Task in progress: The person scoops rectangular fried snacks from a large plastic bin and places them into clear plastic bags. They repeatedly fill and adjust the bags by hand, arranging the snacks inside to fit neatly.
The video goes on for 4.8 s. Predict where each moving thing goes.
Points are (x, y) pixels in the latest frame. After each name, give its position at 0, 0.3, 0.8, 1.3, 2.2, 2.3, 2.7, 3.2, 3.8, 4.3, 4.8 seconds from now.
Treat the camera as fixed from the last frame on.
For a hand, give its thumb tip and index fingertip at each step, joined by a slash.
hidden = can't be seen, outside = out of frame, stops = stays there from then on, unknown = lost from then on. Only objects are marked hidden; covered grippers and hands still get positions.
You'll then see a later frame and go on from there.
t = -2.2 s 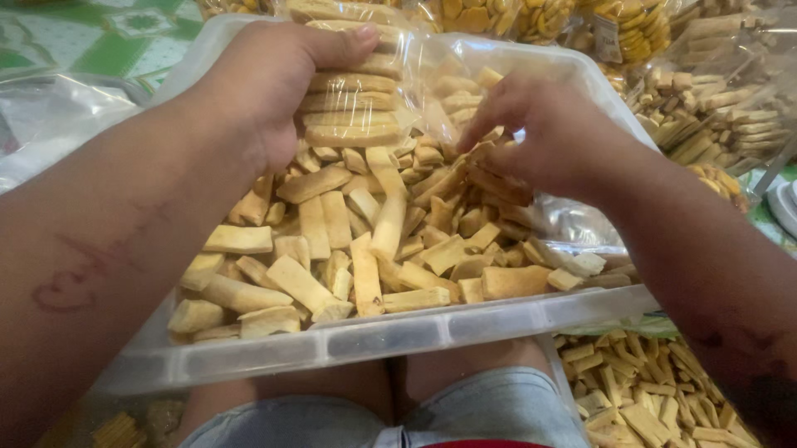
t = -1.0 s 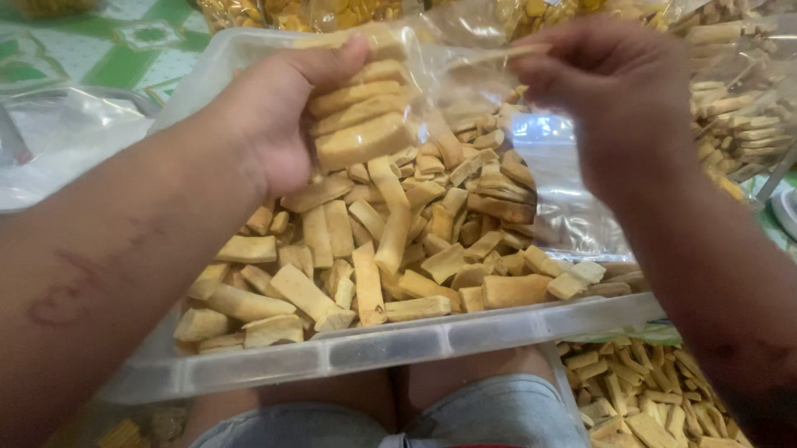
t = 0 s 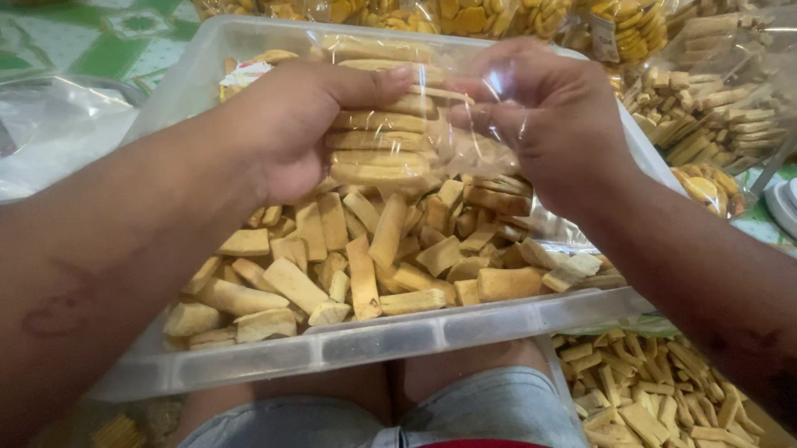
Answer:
clear plastic bag of stacked snacks: (392, 118) (388, 119) (389, 125) (394, 135) (397, 156) (397, 145) (392, 139) (410, 110) (413, 122) (422, 112) (431, 149)
flat rectangular snack stick: (430, 92) (422, 96) (420, 109) (425, 118) hidden hidden hidden hidden hidden hidden hidden
left hand: (407, 75)/(424, 85) (399, 78)/(395, 67) (410, 93)/(418, 87) (409, 110)/(431, 103) (419, 132)/(431, 135) (418, 120)/(426, 127) (416, 109)/(422, 119) (389, 66)/(397, 77) (374, 35)/(430, 87) (412, 131)/(413, 64) (423, 153)/(416, 91)
right hand: (455, 111)/(456, 101) (469, 105)/(460, 88) (464, 125)/(470, 44) (452, 138)/(470, 51) (441, 145)/(430, 89) (453, 136)/(439, 89) (458, 111)/(441, 78) (449, 158)/(437, 112) (438, 152)/(424, 81) (454, 132)/(447, 70) (487, 74)/(473, 85)

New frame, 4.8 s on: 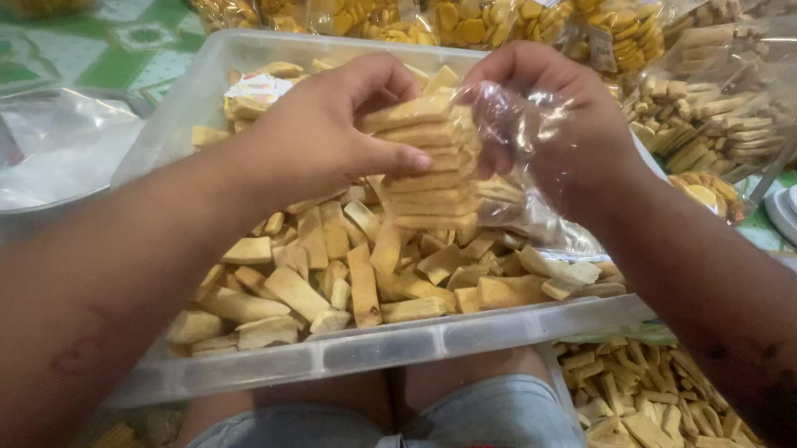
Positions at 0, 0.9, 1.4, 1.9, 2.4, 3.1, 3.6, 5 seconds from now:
clear plastic bag of stacked snacks: (433, 162) (449, 165) (450, 171) (449, 173) (465, 129) (454, 136) (432, 145) (423, 113)
small printed paper label: hidden hidden hidden hidden hidden (452, 116) (457, 125) (572, 70)
left hand: (425, 166)/(418, 107) (250, 118)/(246, 110) (282, 98)/(272, 91) (276, 60)/(278, 52) (424, 113)/(411, 126) (447, 102)/(444, 106) (453, 114)/(447, 124) (417, 79)/(418, 52)
right hand: (486, 92)/(473, 101) (495, 105)/(490, 112) (494, 88)/(486, 109) (499, 91)/(486, 116) (546, 72)/(527, 93) (531, 78)/(528, 61) (455, 147)/(472, 114) (539, 50)/(547, 56)

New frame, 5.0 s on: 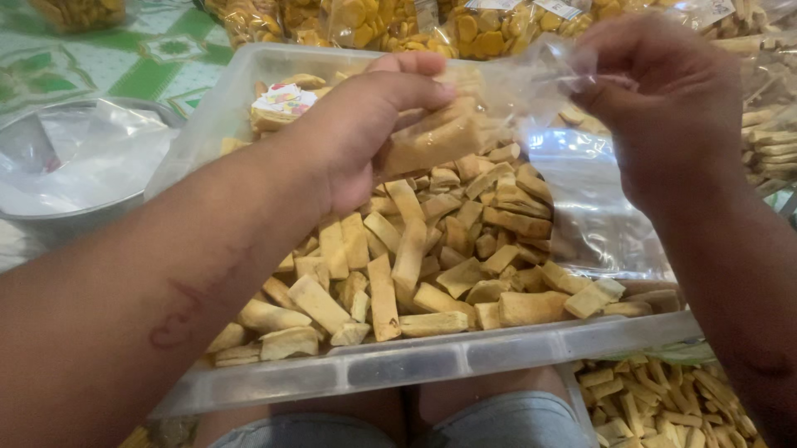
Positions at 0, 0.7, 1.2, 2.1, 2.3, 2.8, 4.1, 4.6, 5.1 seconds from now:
clear plastic bag of stacked snacks: (448, 124) (470, 135) (469, 156) hidden hidden hidden hidden hidden hidden
small printed paper label: (604, 83) (537, 120) hidden hidden hidden hidden hidden hidden hidden
clear plastic bag: hidden hidden hidden (573, 210) (577, 194) (514, 146) (521, 105) (488, 70) (462, 116)
left hand: (444, 91)/(443, 63) (463, 95)/(479, 98) (499, 201)/(459, 166) (227, 110)/(162, 63) (259, 101)/(185, 38) (477, 55)/(482, 139) (487, 68)/(475, 108) (479, 120)/(493, 127) (468, 69)/(486, 88)
right hand: (570, 63)/(578, 70) (514, 108)/(530, 113) (491, 156)/(463, 126) (561, 198)/(580, 196) (576, 172)/(590, 179) (507, 97)/(505, 111) outside/(552, 11) outside (457, 194)/(430, 129)

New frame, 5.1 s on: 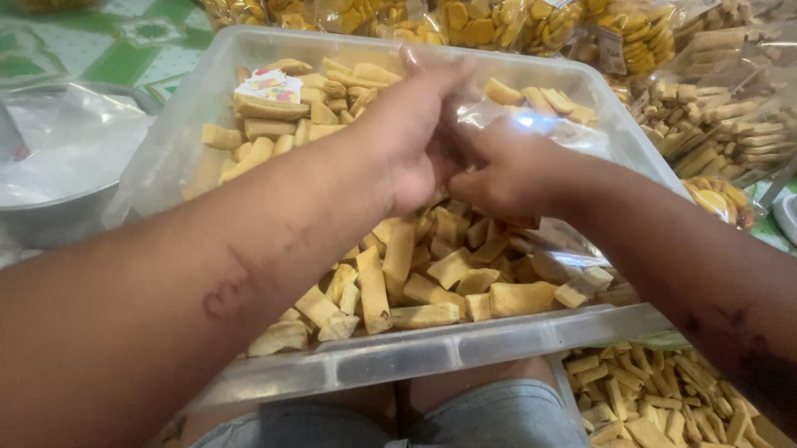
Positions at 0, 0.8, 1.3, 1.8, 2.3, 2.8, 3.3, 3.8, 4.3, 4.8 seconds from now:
clear plastic bag: (455, 106) (407, 120) (409, 118) (407, 121) (418, 129) (422, 130) (401, 128) (395, 139) (390, 132) (385, 123)
bunch of rectangular snack sticks: hidden (480, 124) (476, 119) (474, 112) (458, 104) (460, 106) (476, 85) (453, 125) (468, 123) (462, 125)
left hand: (462, 55)/(479, 77) (379, 74)/(388, 74) (395, 74)/(403, 86) (396, 73)/(406, 81) (405, 77)/(411, 83) (408, 80)/(415, 87) (393, 72)/(402, 79) (381, 67)/(390, 73) (374, 62)/(383, 69) (367, 54)/(373, 59)
right hand: (449, 186)/(421, 119) (503, 105)/(492, 90) (484, 137)/(476, 106) (472, 126)/(459, 111) (462, 117)/(458, 83) (468, 122)/(458, 91) (462, 110)/(463, 87) (453, 142)/(434, 106) (492, 60)/(472, 62) (476, 147)/(466, 115)

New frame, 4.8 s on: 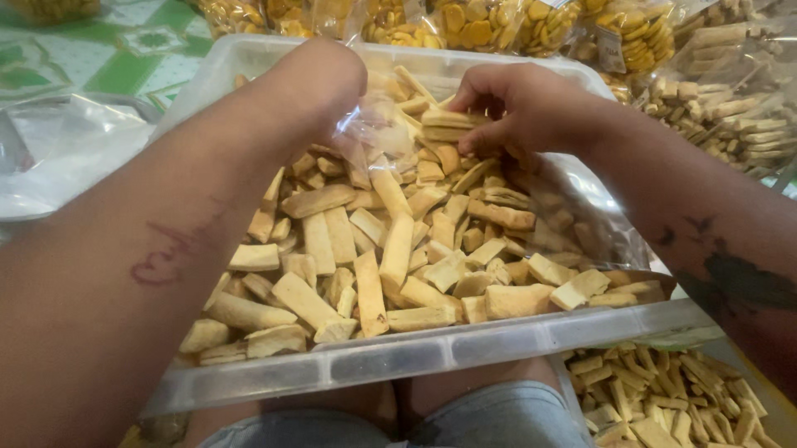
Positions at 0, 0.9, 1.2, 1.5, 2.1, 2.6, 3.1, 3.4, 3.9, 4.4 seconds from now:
clear plastic bag: (376, 124) (369, 122) (377, 114) (380, 109) (397, 81) (365, 68) (360, 64) (361, 63) (365, 67) (372, 62)
bunch of rectangular snack sticks: (451, 126) (393, 220) (347, 233) (356, 249) (359, 193) (349, 218) (353, 235) (333, 214) (342, 213) (429, 72)
left hand: (356, 57)/(364, 62) (351, 53)/(358, 59) (352, 55)/(359, 61) (356, 52)/(363, 58) (355, 37)/(385, 43) (335, 33)/(355, 30) (335, 36)/(348, 30) (337, 31)/(361, 30) (337, 45)/(358, 40) (333, 4)/(348, 9)
right hand: (465, 147)/(456, 116) (422, 231)/(383, 220) (364, 247)/(333, 216) (377, 262)/(350, 233) (379, 208)/(357, 188) (371, 229)/(345, 213) (372, 249)/(330, 207) (362, 239)/(325, 184) (369, 224)/(320, 180) (442, 89)/(421, 60)

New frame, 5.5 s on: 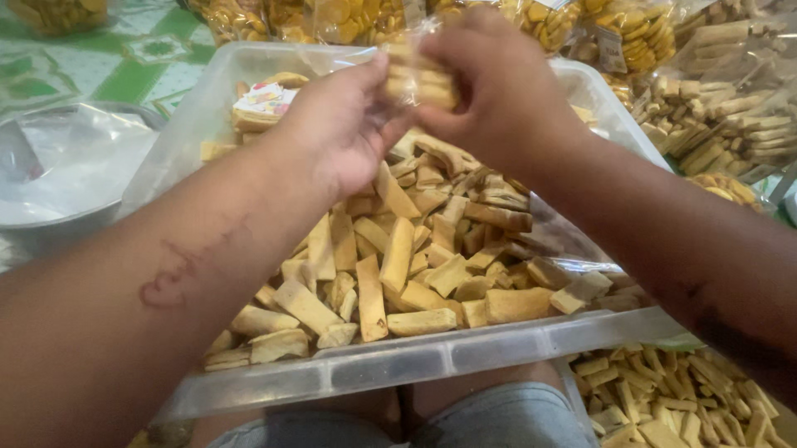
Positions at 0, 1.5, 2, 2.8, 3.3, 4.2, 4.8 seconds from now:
clear plastic bag: (408, 68) (403, 78) (407, 80) (426, 70) (430, 90) (459, 106) (466, 96)
bunch of rectangular snack sticks: (420, 80) (410, 113) (398, 95) (417, 70) (422, 93) (441, 119) (451, 112)
left hand: (380, 59)/(394, 67) (370, 53)/(381, 60) (382, 44)/(393, 47) (394, 43)/(402, 46) (404, 63)/(414, 64) (433, 76)/(447, 94) (434, 50)/(456, 79)
right hand: (418, 111)/(428, 51) (403, 130)/(395, 71) (402, 137)/(406, 57) (423, 102)/(422, 59) (412, 129)/(411, 83) (488, 117)/(467, 115) (498, 59)/(484, 64)

